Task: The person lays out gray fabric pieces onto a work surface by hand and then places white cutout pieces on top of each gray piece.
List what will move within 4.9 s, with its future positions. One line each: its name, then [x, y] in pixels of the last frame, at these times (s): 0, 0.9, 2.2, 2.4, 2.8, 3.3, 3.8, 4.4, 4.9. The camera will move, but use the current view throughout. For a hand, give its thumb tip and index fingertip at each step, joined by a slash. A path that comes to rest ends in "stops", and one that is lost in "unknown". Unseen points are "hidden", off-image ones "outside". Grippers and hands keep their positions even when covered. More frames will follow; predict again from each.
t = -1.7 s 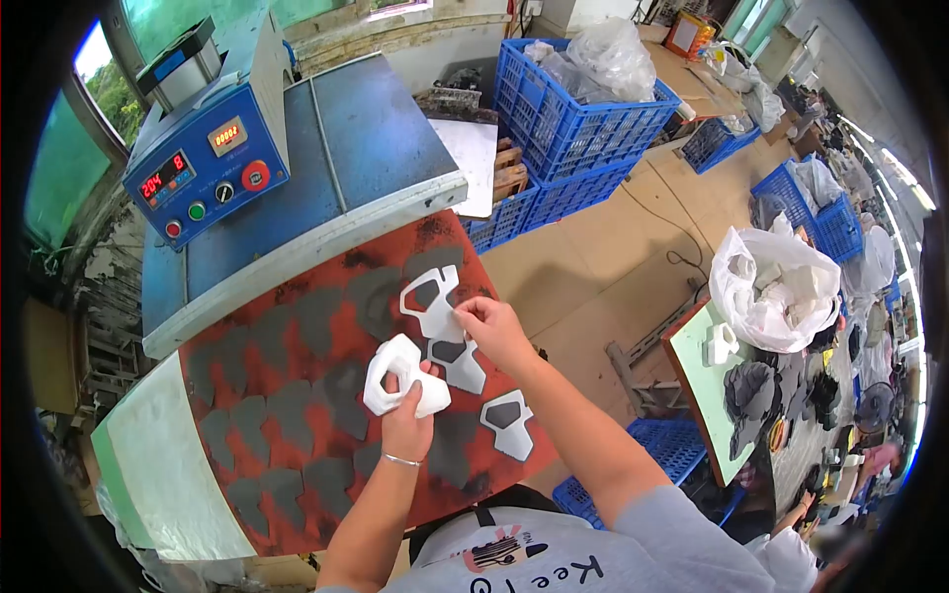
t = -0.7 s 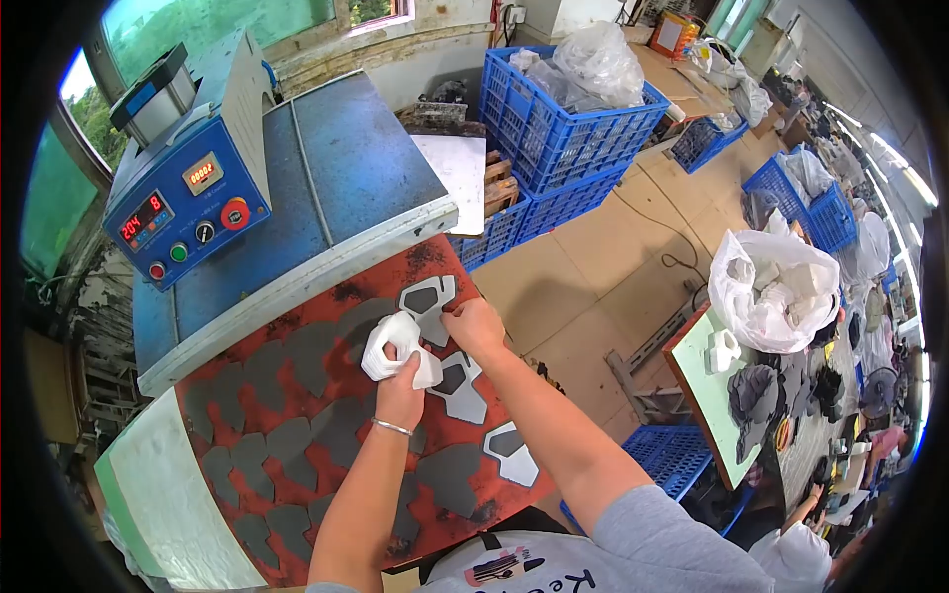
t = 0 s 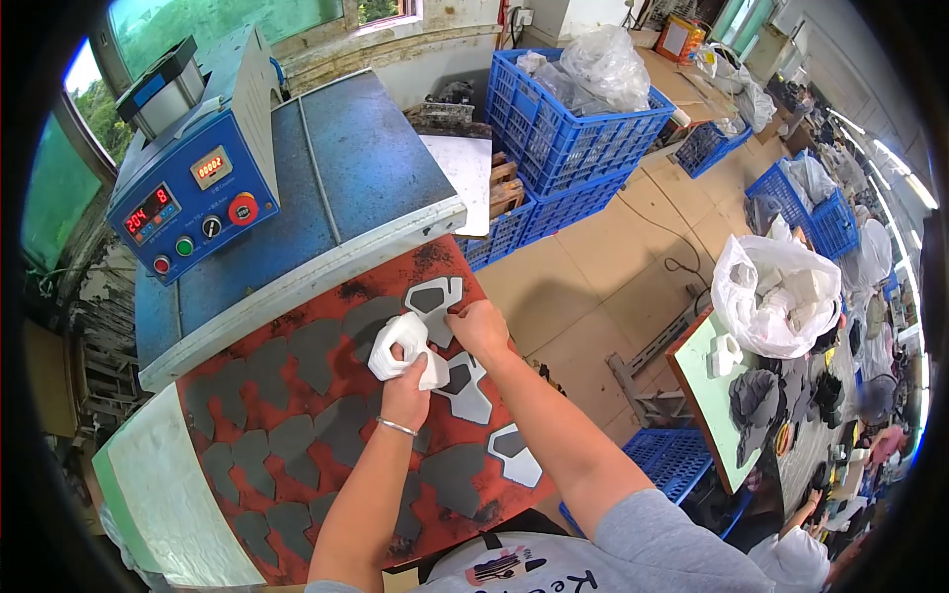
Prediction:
stack of white cutout pieces: [406, 347] [411, 335] [340, 393] [344, 389] [346, 385] [347, 379] [348, 378] [349, 371] [353, 369]
left hand: [421, 357]/[411, 331] [426, 347]/[418, 319] [351, 395]/[340, 373] [356, 393]/[345, 371] [360, 391]/[348, 368] [359, 384]/[348, 362] [360, 383]/[350, 362] [363, 375]/[353, 354] [365, 372]/[356, 352]
right hand: [448, 319]/[459, 323] [449, 319]/[458, 323] [385, 335]/[387, 342] [384, 335]/[391, 343] stops

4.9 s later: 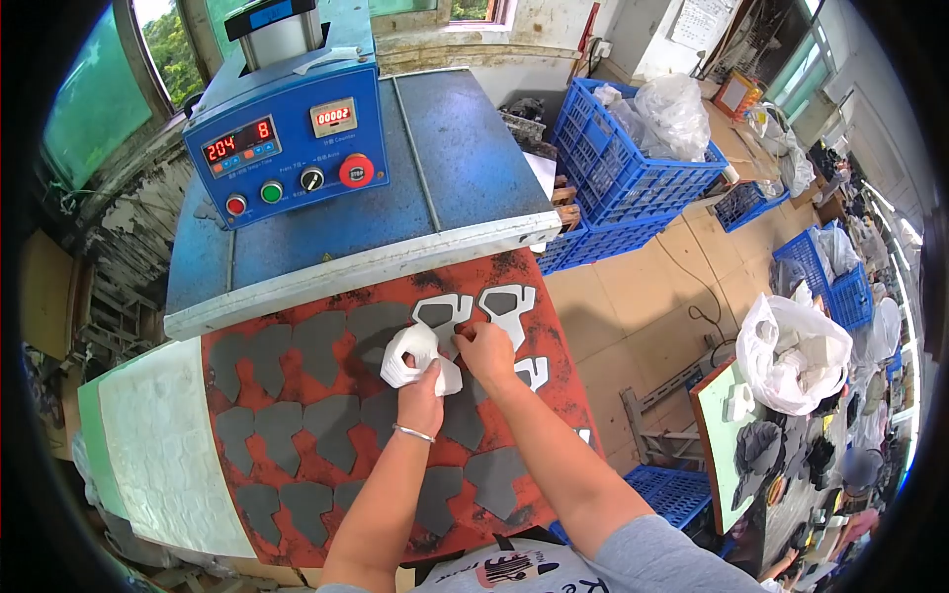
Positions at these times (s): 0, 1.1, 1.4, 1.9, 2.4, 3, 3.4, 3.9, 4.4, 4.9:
stack of white cutout pieces: [418, 357] [418, 440] [409, 444] [417, 444] [424, 434] [394, 448] [424, 431] [422, 451] [438, 489] [435, 496]
left hand: [433, 362]/[423, 341] [435, 448]/[421, 416] [427, 455]/[410, 423] [431, 459]/[423, 427] [436, 447]/[433, 420] [409, 459]/[398, 426] [438, 444]/[435, 415] [438, 469]/[437, 437] [452, 506]/[454, 481] [449, 510]/[443, 477]
right hand: [457, 336]/[465, 336] [485, 419]/[483, 424] [478, 416]/[481, 422] [476, 418]/[481, 424] [477, 421]/[484, 429] [481, 424]/[486, 432] [480, 424]/[487, 430] [462, 479]/[466, 467] [482, 514]/[483, 510] [514, 499]/[513, 501]

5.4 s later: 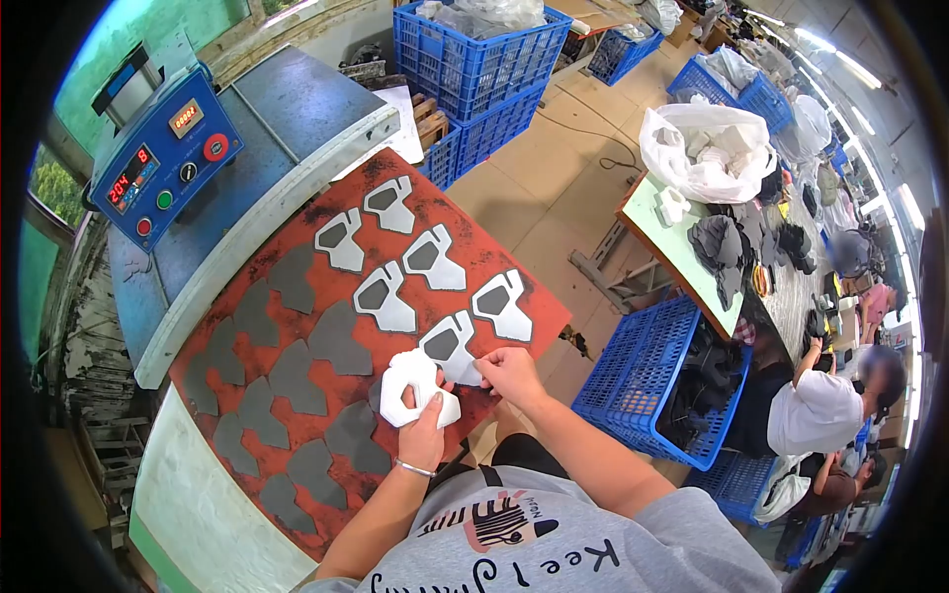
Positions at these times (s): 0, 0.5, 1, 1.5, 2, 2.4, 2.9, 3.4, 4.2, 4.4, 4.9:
stack of white cutout pieces: [417, 387] [424, 386] [389, 405] [424, 375] [423, 409] [409, 431] [350, 450] [366, 450] [366, 448] [375, 439] [361, 445]
left hand: [438, 398]/[421, 368] [444, 394]/[431, 367] [407, 410]/[387, 380] [443, 383]/[431, 356] [447, 419]/[438, 389] [440, 446]/[421, 417] [372, 460]/[357, 431] [387, 464]/[372, 431] [387, 460]/[371, 425] [396, 453]/[383, 418] [380, 456]/[366, 424]
right hand: [476, 362]/[480, 368] [477, 364]/[483, 369] [477, 364]/[483, 367] [477, 363]/[486, 366] [471, 416]/[470, 404] [463, 440]/[460, 427] [422, 420]/[423, 418] [430, 414]/[435, 417] stops

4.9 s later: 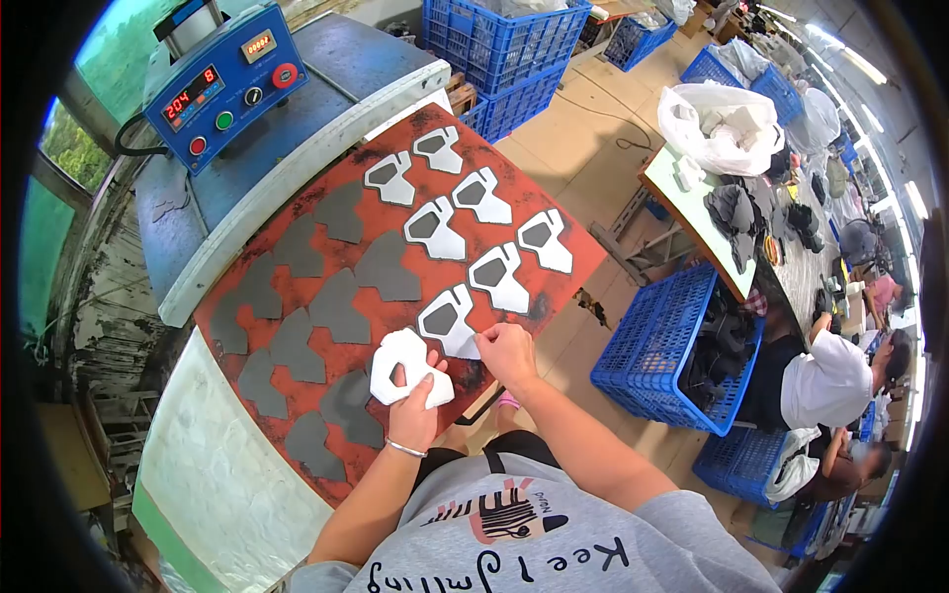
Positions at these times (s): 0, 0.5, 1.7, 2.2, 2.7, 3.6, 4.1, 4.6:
stack of white cutout pieces: [408, 369] [422, 357] [374, 345] [341, 317] [350, 311] [350, 294] [354, 295] [333, 311]
white cutout piece: hidden hidden hidden [363, 265] [379, 263] stops
left hand: [428, 379]/[413, 348] [443, 368]/[435, 340] [403, 362]/[393, 330] [360, 322]/[346, 298] [367, 314]/[355, 293] [368, 300]/[361, 281] [371, 299]/[364, 282] [348, 307]/[330, 295]
right hand: [478, 336]/[484, 341] [480, 336]/[485, 340] [425, 360]/[427, 353] [401, 278]/[402, 282] [411, 277]/[417, 287] [415, 277]/[421, 283] stops

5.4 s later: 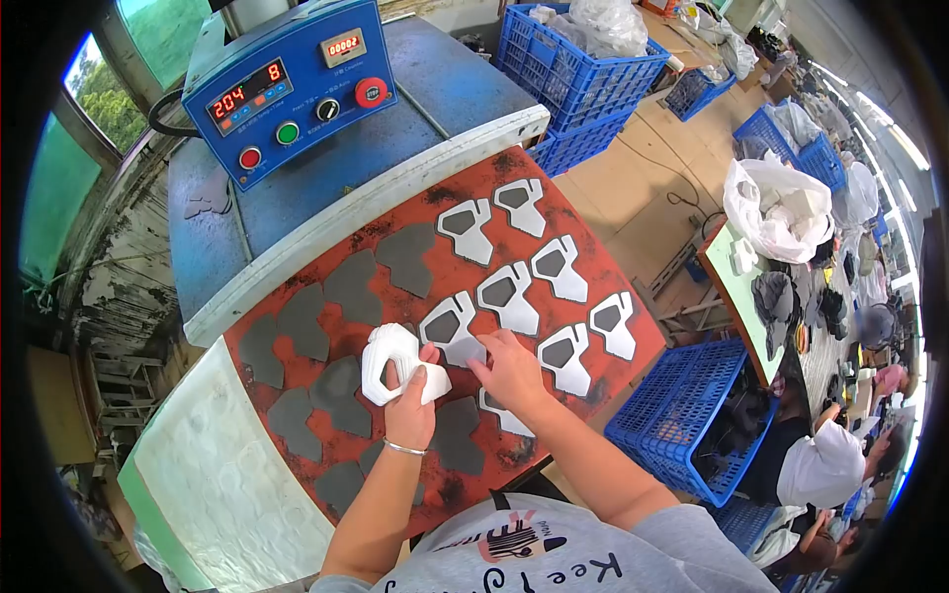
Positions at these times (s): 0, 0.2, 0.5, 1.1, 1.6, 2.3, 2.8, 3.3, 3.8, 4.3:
stack of white cutout pieces: [400, 366] [397, 367] [393, 372] [390, 360] [365, 345] [376, 305] [376, 304] [379, 295] [378, 295] [383, 289]
white cutout piece: hidden hidden hidden hidden [414, 284] [405, 254] stops
left hand: [420, 372]/[402, 343] [417, 374]/[399, 345] [412, 379]/[394, 349] [418, 368]/[411, 341] [386, 347]/[380, 326] [396, 311]/[385, 291] [396, 308]/[389, 291] [401, 302]/[396, 283] [399, 303]/[391, 282] [406, 300]/[399, 278]
right hand: [469, 365]/[477, 342] [472, 370]/[479, 339] [474, 371]/[479, 339] [442, 374]/[444, 362] [438, 299]/[436, 305] [425, 269]/[430, 279] [427, 270]/[434, 282] stops

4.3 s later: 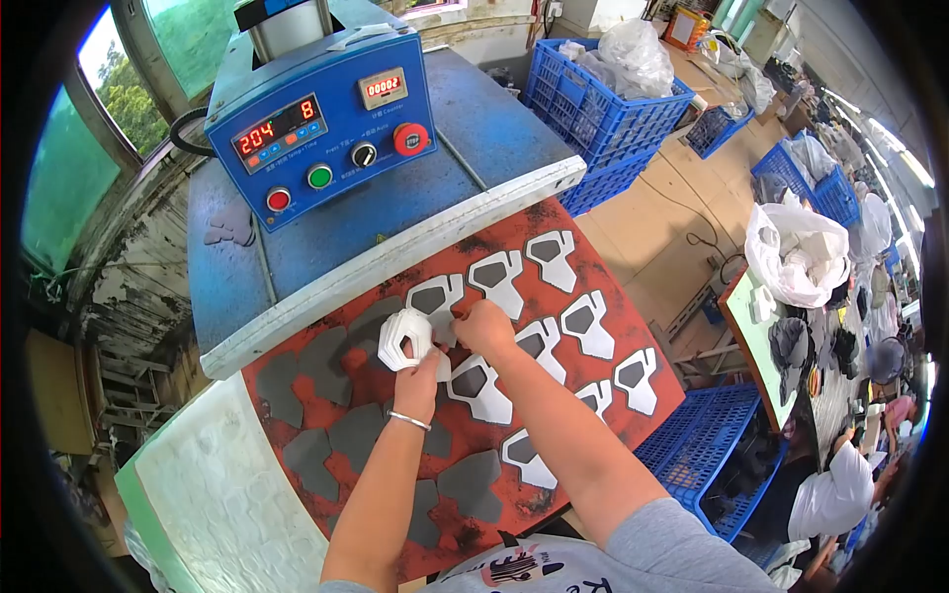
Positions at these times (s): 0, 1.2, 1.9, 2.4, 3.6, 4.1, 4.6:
stack of white cutout pieces: [411, 339] [346, 395] [348, 386] [350, 387] [352, 372] [301, 410] [316, 430]
white cutout piece: hidden [376, 374] [371, 333] [374, 336] [379, 332] [378, 334] [369, 338]
left hand: [434, 352]/[427, 329] [364, 401]/[361, 376] [367, 393]/[357, 368] [371, 393]/[360, 370] [374, 380]/[369, 359] [319, 410]/[303, 386] [322, 433]/[321, 405]
right hand: [459, 321]/[468, 331] [406, 388]/[410, 391] [395, 345]/[401, 354] [401, 352]/[407, 360] [411, 347]/[418, 356] [405, 352]/[416, 355] [386, 368]/[399, 366]

